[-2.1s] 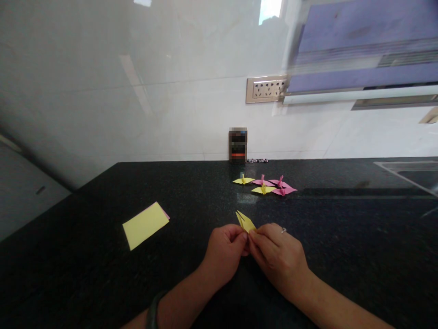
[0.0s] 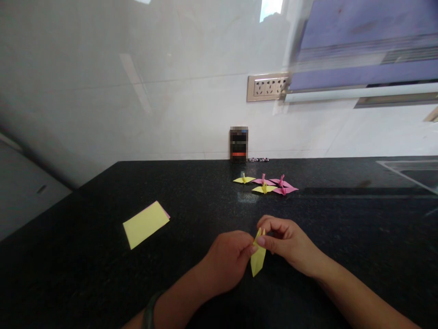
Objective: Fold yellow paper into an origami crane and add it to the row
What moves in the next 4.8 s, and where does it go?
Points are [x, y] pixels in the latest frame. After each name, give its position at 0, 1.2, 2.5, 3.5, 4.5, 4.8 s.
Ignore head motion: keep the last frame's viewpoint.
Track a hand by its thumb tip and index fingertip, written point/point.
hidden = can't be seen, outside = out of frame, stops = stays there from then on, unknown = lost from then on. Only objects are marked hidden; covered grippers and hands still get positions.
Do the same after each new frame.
partly folded yellow origami paper: [258, 254] [262, 251] [255, 239] [249, 239] [244, 232] [244, 224]
left hand: [254, 246]/[248, 260] [257, 245]/[257, 261] [254, 232]/[257, 235] [253, 232]/[251, 241] [247, 220]/[246, 239] [243, 212]/[246, 237]
right hand: [258, 239]/[263, 244] [267, 218]/[260, 241] [256, 230]/[257, 245] [248, 242]/[254, 255] [244, 244]/[252, 263] [243, 227]/[245, 250]

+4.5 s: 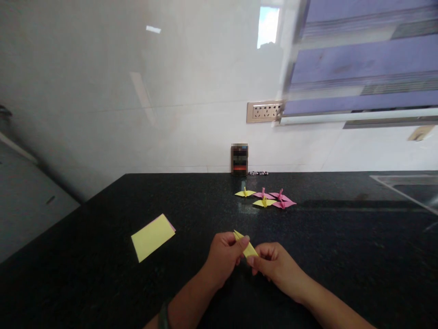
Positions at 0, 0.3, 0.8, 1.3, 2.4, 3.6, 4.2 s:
partly folded yellow origami paper: [247, 247] [247, 239] [239, 238] [243, 243] [238, 237] [244, 233] [248, 235]
left hand: [249, 236]/[249, 253] [246, 228]/[248, 251] [238, 224]/[239, 243] [243, 231]/[242, 248] [238, 223]/[235, 243] [247, 234]/[246, 247] [248, 235]/[249, 239]
right hand: [247, 258]/[254, 275] [246, 242]/[248, 263] [242, 241]/[249, 262] [244, 244]/[250, 262] [239, 233]/[241, 249] [248, 228]/[250, 234] [252, 228]/[252, 237]

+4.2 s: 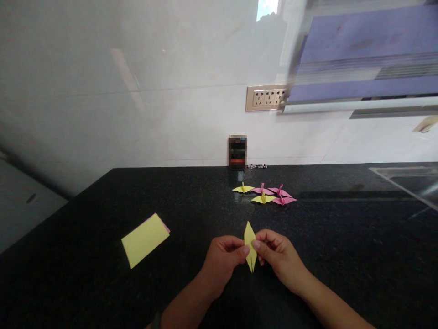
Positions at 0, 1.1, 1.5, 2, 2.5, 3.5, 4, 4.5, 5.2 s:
partly folded yellow origami paper: [250, 247] [251, 249] [251, 249] [255, 249] [252, 246] [252, 246] [250, 244] [258, 252] [255, 250]
left hand: [251, 247]/[251, 251] [251, 249]/[244, 235] [252, 251]/[252, 246] [251, 248]/[250, 236] [252, 247]/[252, 251] [256, 248]/[256, 257] [261, 254]/[261, 266] [253, 250]/[259, 275] [255, 252]/[256, 251]
right hand: [255, 240]/[255, 249] [254, 246]/[255, 247] [254, 248]/[254, 247] [261, 249]/[256, 250] [261, 241]/[255, 233] [257, 243]/[255, 251] [256, 246]/[256, 255] [256, 258]/[249, 247] [256, 249]/[261, 251]

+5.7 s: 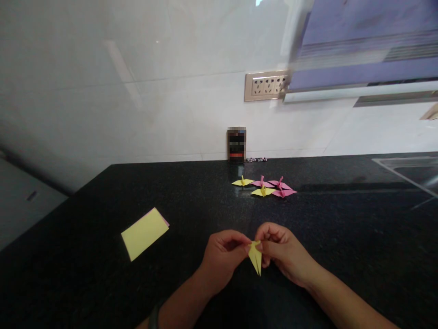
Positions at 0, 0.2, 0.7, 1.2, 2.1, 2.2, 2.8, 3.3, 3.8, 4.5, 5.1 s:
partly folded yellow origami paper: [255, 255] [257, 254] [251, 249] [251, 245] [251, 243] [252, 242] [251, 251] [254, 246] [252, 243] [249, 240] [253, 240]
left hand: [253, 247]/[253, 246] [253, 248]/[254, 243] [254, 243]/[259, 244] [255, 247]/[256, 244] [255, 244]/[252, 245] [256, 245]/[254, 242] [249, 242]/[250, 251] [255, 249]/[256, 259] [254, 245]/[257, 250] [247, 235]/[251, 256] [251, 240]/[252, 244]
right hand: [255, 246]/[258, 245] [257, 246]/[259, 244] [258, 241]/[255, 242] [255, 238]/[251, 241] [254, 242]/[251, 242] [254, 242]/[251, 242] [252, 245]/[251, 249] [255, 235]/[255, 242] [255, 234]/[255, 243] [254, 241]/[252, 246] [256, 241]/[256, 248]

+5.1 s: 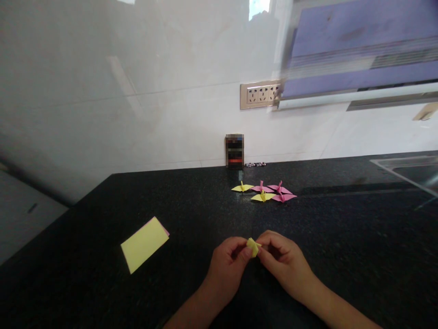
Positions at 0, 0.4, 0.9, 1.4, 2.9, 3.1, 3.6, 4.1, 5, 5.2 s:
partly folded yellow origami paper: [253, 248] [252, 246] [251, 247] [250, 247] [253, 256] [256, 259] [251, 253] [251, 254] [248, 249] [252, 263]
left hand: [251, 248]/[252, 252] [255, 256]/[254, 252] [247, 253]/[255, 253] [247, 252]/[253, 253] [250, 250]/[250, 254] [255, 253]/[252, 257] [250, 247]/[249, 257] [253, 254]/[246, 259] [243, 242]/[242, 234] [247, 249]/[241, 236]
right hand: [256, 249]/[256, 256] [258, 254]/[257, 261] [260, 255]/[250, 241] [258, 255]/[252, 250] [254, 246]/[253, 257] [256, 247]/[254, 260] [249, 259]/[253, 266] [249, 260]/[258, 278] [256, 249]/[260, 272] [258, 247]/[250, 244]

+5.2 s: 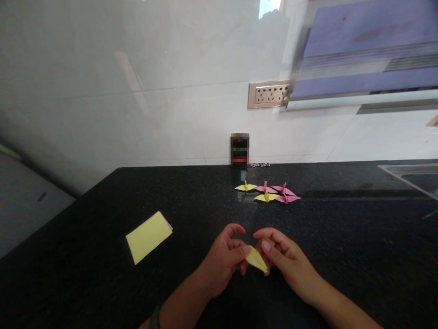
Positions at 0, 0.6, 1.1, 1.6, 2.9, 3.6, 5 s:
left hand: [251, 246]/[245, 233] [251, 251]/[255, 245] [253, 254]/[258, 245] [256, 249]/[259, 247] [255, 248]/[244, 238] [251, 248]/[242, 238] [257, 249]/[262, 256]
right hand: [262, 244]/[254, 242] [263, 247]/[259, 245] [263, 248]/[259, 245] [260, 255]/[260, 253] [256, 247]/[261, 243] [260, 244]/[259, 237] [259, 260]/[253, 251]

